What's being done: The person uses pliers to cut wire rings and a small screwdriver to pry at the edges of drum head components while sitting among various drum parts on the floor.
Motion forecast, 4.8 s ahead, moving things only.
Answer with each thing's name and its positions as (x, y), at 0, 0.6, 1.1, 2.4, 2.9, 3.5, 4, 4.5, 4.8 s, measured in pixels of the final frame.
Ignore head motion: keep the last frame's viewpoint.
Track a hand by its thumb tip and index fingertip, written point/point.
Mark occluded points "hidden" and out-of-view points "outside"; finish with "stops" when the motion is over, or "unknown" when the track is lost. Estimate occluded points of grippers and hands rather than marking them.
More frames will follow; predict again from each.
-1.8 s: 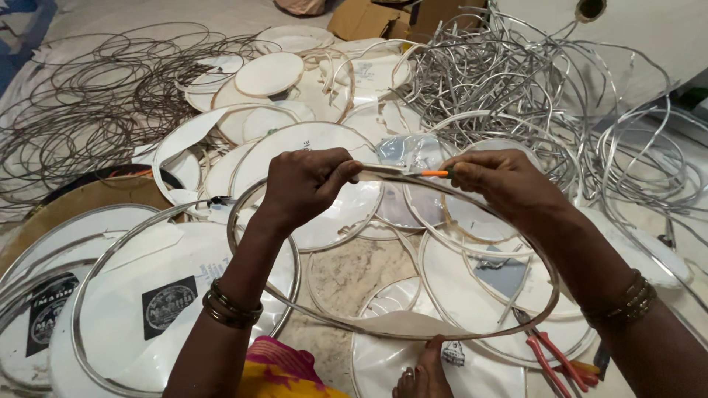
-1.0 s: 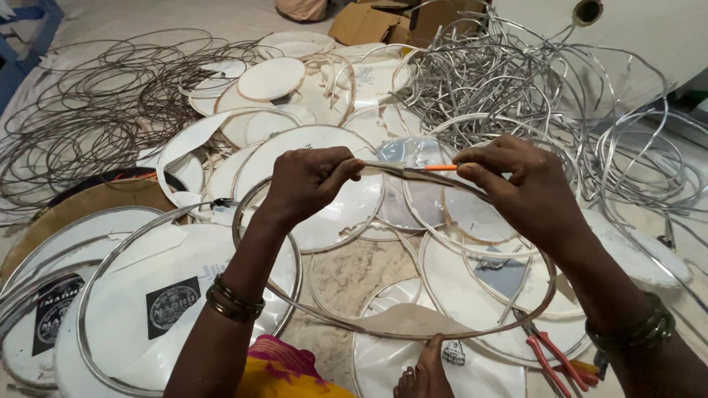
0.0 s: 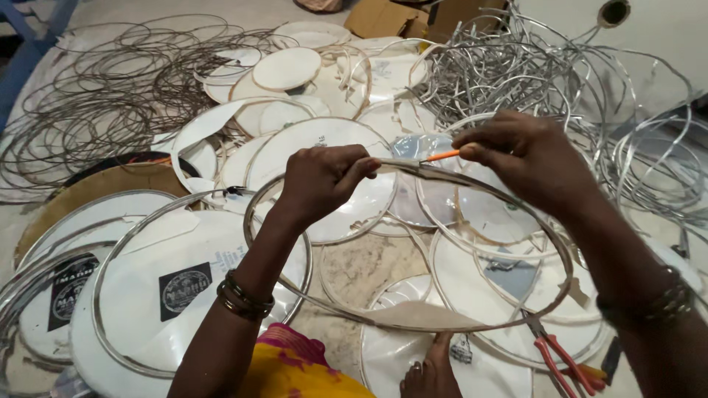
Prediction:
metal drum head hoop with torn skin remnant: (407, 245) (397, 237) (394, 233) (411, 250) (398, 235) (388, 227) (432, 189) (470, 237) (444, 229)
small green and orange screwdriver: (451, 154) (433, 168) (424, 170) (462, 169) (467, 164) (433, 169) (401, 132) (481, 257) (471, 290)
left hand: (375, 162)/(367, 175) (370, 152)/(363, 166) (376, 146)/(367, 163) (402, 173)/(373, 186) (409, 149)/(389, 161) (394, 142)/(372, 160) (347, 210)/(328, 182) (463, 368)/(436, 302) (477, 194)/(420, 140)
right hand: (467, 154)/(459, 147) (444, 174)/(449, 173) (436, 180)/(436, 178) (469, 173)/(472, 173) (465, 170)/(475, 164) (425, 173)/(430, 170) (405, 131)/(415, 120) (475, 257)/(476, 232) (469, 297)/(465, 242)

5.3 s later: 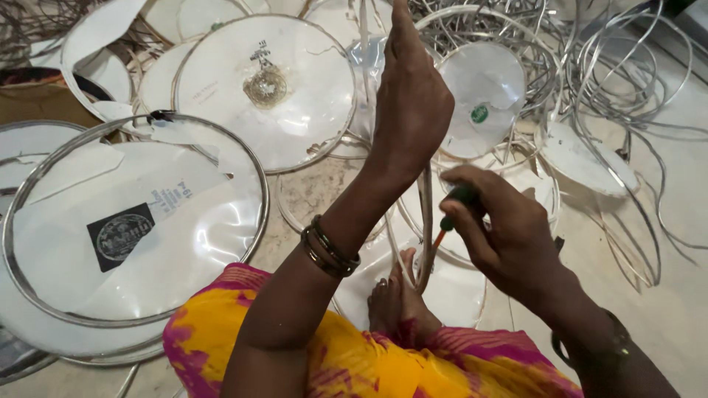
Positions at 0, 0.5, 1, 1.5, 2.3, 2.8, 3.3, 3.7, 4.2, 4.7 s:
metal drum head hoop with torn skin remnant: (412, 155) (410, 138) (410, 146) (411, 145) (437, 147) (378, 146) (372, 147) (340, 142) (350, 134) (345, 133)
small green and orange screwdriver: (448, 223) (442, 202) (440, 210) (448, 214) (456, 224) (563, 297) hidden hidden hidden (525, 311)
red-handled pliers: (509, 255) (509, 255) (509, 255) (509, 255) (509, 255) (509, 255) (509, 255) (496, 252) (508, 259) (571, 195)
left hand: (426, 67)/outside (439, 60)/(413, 13) (445, 71)/(430, 31) (452, 66)/(447, 44) (483, 81)/(476, 27) (381, 66)/(384, 57) (366, 82)/(374, 80) (337, 80)/(347, 72) (349, 87)/(351, 75) (336, 86)/(337, 76)
right hand: (451, 205)/(454, 173) (439, 193)/(453, 172) (442, 166)/(439, 160) (459, 189)/(464, 174) (488, 203)/(492, 191) (564, 267)/(572, 273) (492, 286)/(507, 284) (488, 285)/(500, 278) (489, 280)/(502, 272) (586, 234)/(563, 225)

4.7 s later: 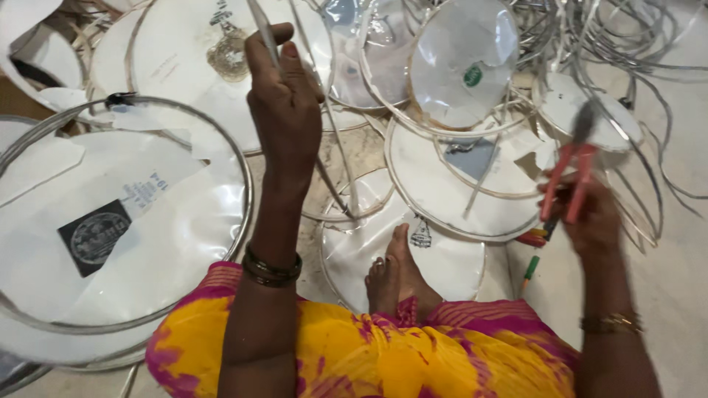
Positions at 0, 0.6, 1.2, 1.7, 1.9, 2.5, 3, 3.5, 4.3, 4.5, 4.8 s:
metal drum head hoop with torn skin remnant: (310, 105) (298, 107) (292, 111) (306, 104) (313, 94) (344, 64) (309, 72) (293, 76) (283, 100) stops
red-handled pliers: (575, 157) (390, 272) (373, 261) (373, 265) (363, 264) (378, 232) (360, 276) (337, 278) (347, 277) (346, 277) (342, 268)
left hand: (289, 47)/(290, 34) (274, 51)/(275, 38) (271, 57)/(274, 39) (295, 55)/(289, 29) (332, 68)/(266, 31) (357, 27)/outside outside (247, 67)/(245, 29) (219, 66)/(223, 26) (220, 64)/(226, 30) (243, 69)/(234, 29)
right hand: (588, 188)/(563, 179) (406, 278)/(373, 273) (392, 257)/(375, 266) (389, 268)/(363, 267) (368, 270)/(346, 250) (382, 243)/(354, 223) (359, 279)/(327, 261) (338, 301)/(305, 256) (352, 266)/(319, 261) (346, 277)/(319, 260) (345, 279)/(314, 247)

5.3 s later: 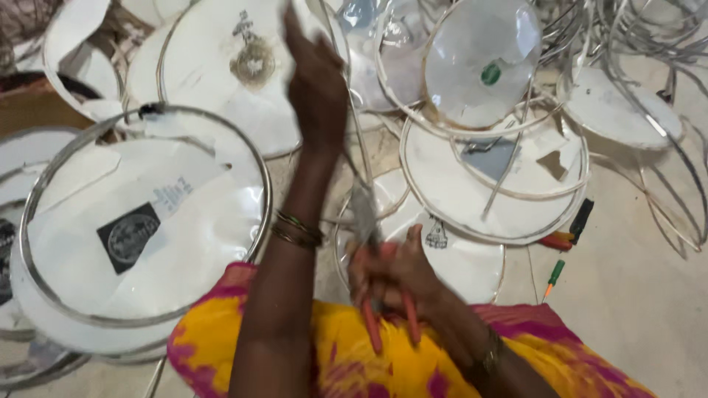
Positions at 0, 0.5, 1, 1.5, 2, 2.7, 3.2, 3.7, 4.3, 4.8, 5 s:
metal drum head hoop with torn skin remnant: (332, 88) (376, 78) (365, 78) (305, 49) (300, 62) (353, 78) (317, 55) (278, 60) (293, 145) (365, 159) (390, 145)
small green and orange screwdriver: (553, 280) (553, 280) (553, 280) (553, 280) (553, 280) (553, 280) (562, 278) (571, 277) (617, 155) (584, 211) (633, 171)
red-handled pliers: (376, 256) (398, 259) (409, 239) (507, 239) (502, 196) (629, 286) (594, 320) stops
short metal strip piece: hidden (379, 236) (373, 214) (548, 178) (488, 165) (496, 188) stops
left hand: (316, 42)/(282, 10) outside outside outside outside (365, 112)/(348, 22) (341, 78)/(319, 65) outside (268, 2)/outside (448, 93)/(390, 40) (304, 69)/(255, 32)
right hand: (357, 258)/(348, 257) (373, 270)/(365, 260) (402, 255)/(391, 230) (511, 196)/(484, 190) (510, 200)/(517, 179) (614, 298)/(623, 295) (548, 274)/(562, 273) (565, 254)/(576, 265) (594, 151)/(576, 140) (572, 158)/(554, 145) (612, 141)/(591, 132)

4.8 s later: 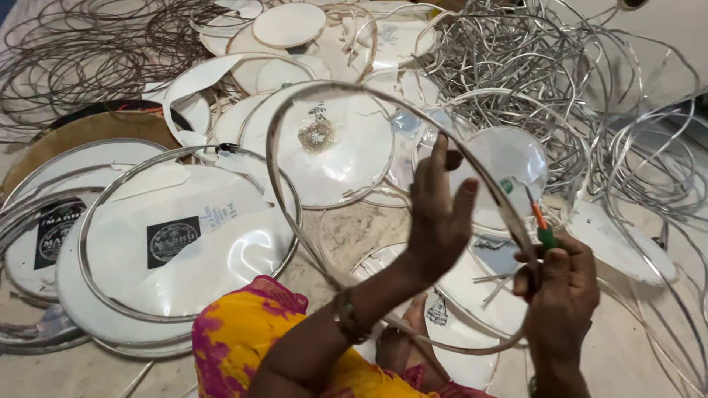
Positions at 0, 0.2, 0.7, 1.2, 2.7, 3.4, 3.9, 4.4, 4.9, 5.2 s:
metal drum head hoop with torn skin remnant: (404, 218) (418, 218) (427, 222) (394, 177) (444, 220) (446, 217) (446, 216) (443, 208) (450, 214) (451, 222)
small green and orange screwdriver: (542, 226) (577, 228) (593, 227) (552, 192) (651, 131) (611, 120) (613, 116) (569, 135) (615, 123) (603, 136)
left hand: (473, 182)/(440, 144) (382, 148)/(362, 122) (396, 99)/(395, 86) (344, 94)/(343, 90) (447, 151)/(440, 141) (449, 150)/(440, 144) (453, 146)/(444, 142) (451, 128)/(444, 126) (458, 138)/(450, 134) (452, 147)/(442, 144)
right hand: (557, 250)/(544, 240) (589, 248)/(574, 240) (611, 261)/(595, 254) (593, 237)/(577, 233) (583, 219)/(590, 183) (559, 196)/(569, 162) (561, 187)/(571, 159) (516, 185)/(533, 170) (557, 181)/(567, 152) (557, 176)/(556, 148)

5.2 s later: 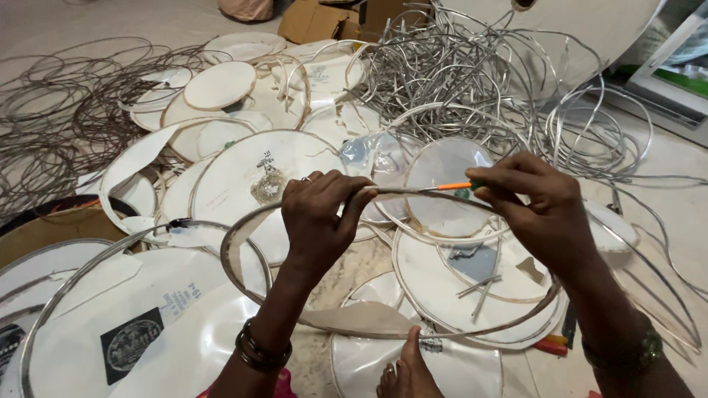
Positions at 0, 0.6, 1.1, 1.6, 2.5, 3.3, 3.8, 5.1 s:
metal drum head hoop with torn skin remnant: (393, 263) (388, 267) (394, 266) (377, 254) (376, 258) (375, 258) (377, 258) (359, 253)
small green and orange screwdriver: (465, 186) (447, 192) (442, 189) (470, 192) (418, 186) (416, 177) stops
left hand: (375, 190)/(366, 188) (362, 196)/(355, 196) (362, 190)/(354, 191) (333, 178)/(327, 179) (335, 184)/(328, 186) (337, 186)/(330, 188) (336, 185)/(330, 187) (335, 181)/(333, 173)
right hand: (480, 195)/(471, 170) (461, 199)/(446, 182) (454, 193)/(439, 184) (476, 210)/(475, 188) (436, 200)/(422, 180) (435, 179)/(417, 172) (434, 180)/(416, 165) (428, 181)/(431, 174)

